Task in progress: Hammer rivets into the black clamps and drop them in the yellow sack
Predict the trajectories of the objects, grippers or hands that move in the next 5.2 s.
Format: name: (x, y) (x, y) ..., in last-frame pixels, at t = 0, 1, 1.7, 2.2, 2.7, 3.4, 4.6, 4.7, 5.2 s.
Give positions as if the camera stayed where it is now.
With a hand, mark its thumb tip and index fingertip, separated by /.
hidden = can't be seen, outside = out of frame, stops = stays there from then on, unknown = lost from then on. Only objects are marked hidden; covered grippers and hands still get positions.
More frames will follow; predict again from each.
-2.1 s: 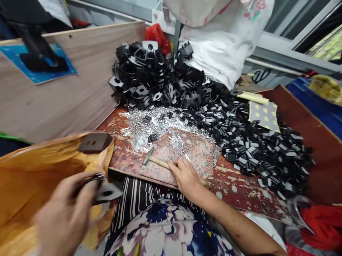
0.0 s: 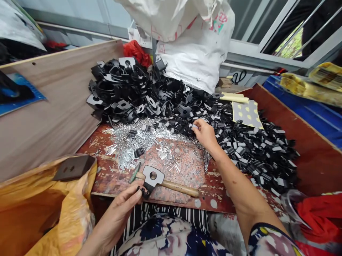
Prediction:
black clamp with holed plate: (151, 178) (165, 182) (156, 176) (168, 181) (154, 181) (158, 180) (147, 180) (147, 180) (143, 182)
small black clamp lever: (193, 128) (166, 188) hidden hidden hidden hidden hidden hidden hidden
left hand: (142, 188)/(146, 184) (166, 187)/(169, 190) (156, 185)/(155, 187) (172, 200)/(167, 209) (159, 190)/(148, 200) (162, 188)/(152, 201) (145, 180)/(148, 184) (143, 181)/(147, 185) (138, 190)/(136, 193)
right hand: (193, 129)/(191, 125) (171, 182)/(160, 179) (181, 156)/(181, 159) (172, 203)/(175, 191) (182, 174)/(175, 177) (167, 191)/(158, 186) (153, 186)/(145, 186) (151, 184)/(145, 187) (140, 199)/(137, 203)

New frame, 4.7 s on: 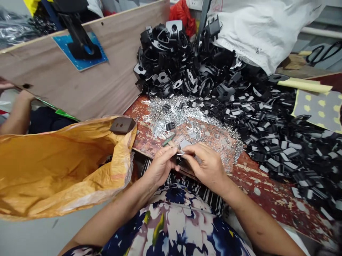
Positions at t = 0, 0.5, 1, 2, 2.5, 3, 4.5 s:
small wooden-handled hammer: (170, 142) (170, 142) (182, 155) (179, 152) (192, 165) stops
black clamp with holed plate: (182, 149) (178, 150) (156, 156) hidden hidden hidden hidden
black clamp with holed plate: hidden hidden hidden hidden hidden (220, 107) (175, 154)
left hand: (179, 149)/(180, 154) (174, 155)/(171, 157) (151, 154)/(156, 157) unknown
right hand: (187, 153)/(181, 154) (176, 162)/(171, 165) (193, 164)/(195, 163) (190, 161)/(185, 153) (224, 104)/(223, 99) (225, 106)/(220, 106) (210, 118)/(203, 111)

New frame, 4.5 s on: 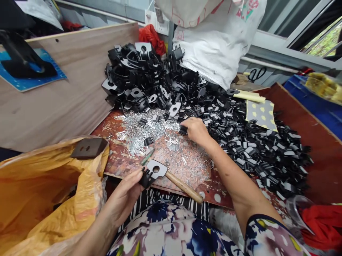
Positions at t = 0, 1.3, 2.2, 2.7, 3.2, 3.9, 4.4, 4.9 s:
black clamp with holed plate: (153, 172) (160, 160) (168, 170) (165, 171) (171, 171) (161, 172) (157, 170) (139, 186)
silver rivet pin: hidden hidden hidden hidden hidden (182, 158) (154, 175) hidden
left hand: (145, 172)/(150, 169) (160, 170)/(161, 171) (167, 177)/(164, 182) (164, 177)/(161, 182) (174, 179)/(167, 188) (153, 172)/(154, 177) (154, 170)/(153, 174) (143, 192)/(136, 181)
right hand: (186, 129)/(178, 123) (191, 145)/(184, 142) (198, 147)/(195, 147) (195, 148)/(193, 149) (177, 178)/(174, 178) (188, 157)/(180, 158) (161, 178)/(153, 181) (150, 192)/(144, 197)

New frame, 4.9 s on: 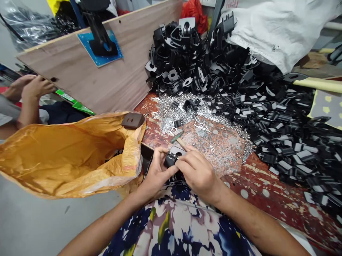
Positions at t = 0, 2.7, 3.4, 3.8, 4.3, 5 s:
black clamp with holed plate: hidden (189, 148) (185, 148) (207, 154) (206, 158) (212, 160)
small black clamp lever: hidden hidden (241, 113) (210, 153) hidden hidden
left hand: (176, 163)/(170, 153) (187, 156)/(188, 156) (183, 155)/(179, 159) (207, 158)/(206, 159) (207, 162)/(205, 164) (212, 167)/(208, 170)
right hand: (183, 164)/(177, 167) (225, 122)/(218, 120) (246, 115)/(245, 113) (214, 151)/(205, 147) (210, 162)/(201, 155) (236, 158)/(232, 160)

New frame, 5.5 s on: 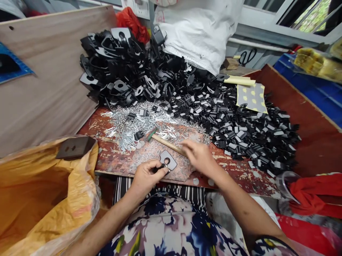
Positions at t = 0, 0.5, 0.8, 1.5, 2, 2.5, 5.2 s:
small wooden-handled hammer: (168, 144) (168, 144) (168, 144) (168, 144) (168, 144) (164, 152) (175, 137)
black clamp with holed plate: (167, 162) (157, 159) (154, 157) (154, 158) (135, 180) (125, 173) hidden
left hand: (168, 169)/(159, 176) (151, 162)/(149, 169) (147, 155)/(150, 162) (150, 160)/(147, 170) (138, 186)/(131, 174) (123, 169)/(130, 175) unknown
right hand: (185, 149)/(178, 146) (188, 134)/(184, 137) (171, 155)/(160, 156) (146, 173)/(145, 179) (151, 177)/(148, 179) (181, 161)/(176, 152) (176, 107)/(170, 109)

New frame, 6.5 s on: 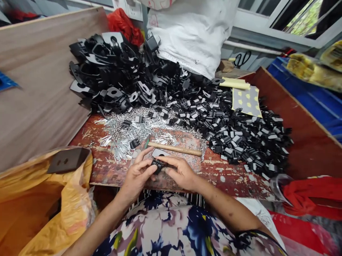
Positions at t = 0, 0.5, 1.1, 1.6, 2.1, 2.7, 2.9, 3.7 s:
small wooden-handled hammer: (172, 148) (172, 148) (172, 148) (172, 148) (172, 148) (172, 148) (172, 148) (158, 150)
black clamp with holed plate: (160, 160) (163, 163) (167, 173) (160, 166) (162, 166) (154, 158) (150, 162) (122, 189)
silver rivet pin: hidden hidden hidden hidden hidden (157, 165) (149, 166) hidden
left hand: (157, 165)/(157, 171) (169, 178)/(161, 182) (169, 188)/(165, 194) (164, 178)/(155, 186) (158, 168)/(152, 175) (149, 157)/(151, 163) (147, 158)/(151, 163) (118, 188)/(119, 181)
right hand: (169, 164)/(159, 157) (178, 173)/(179, 170) (175, 202)/(172, 181) (179, 166)/(180, 161) (185, 148)/(184, 152) (159, 163)/(160, 167) (153, 163)/(156, 167) (159, 167)/(160, 162)

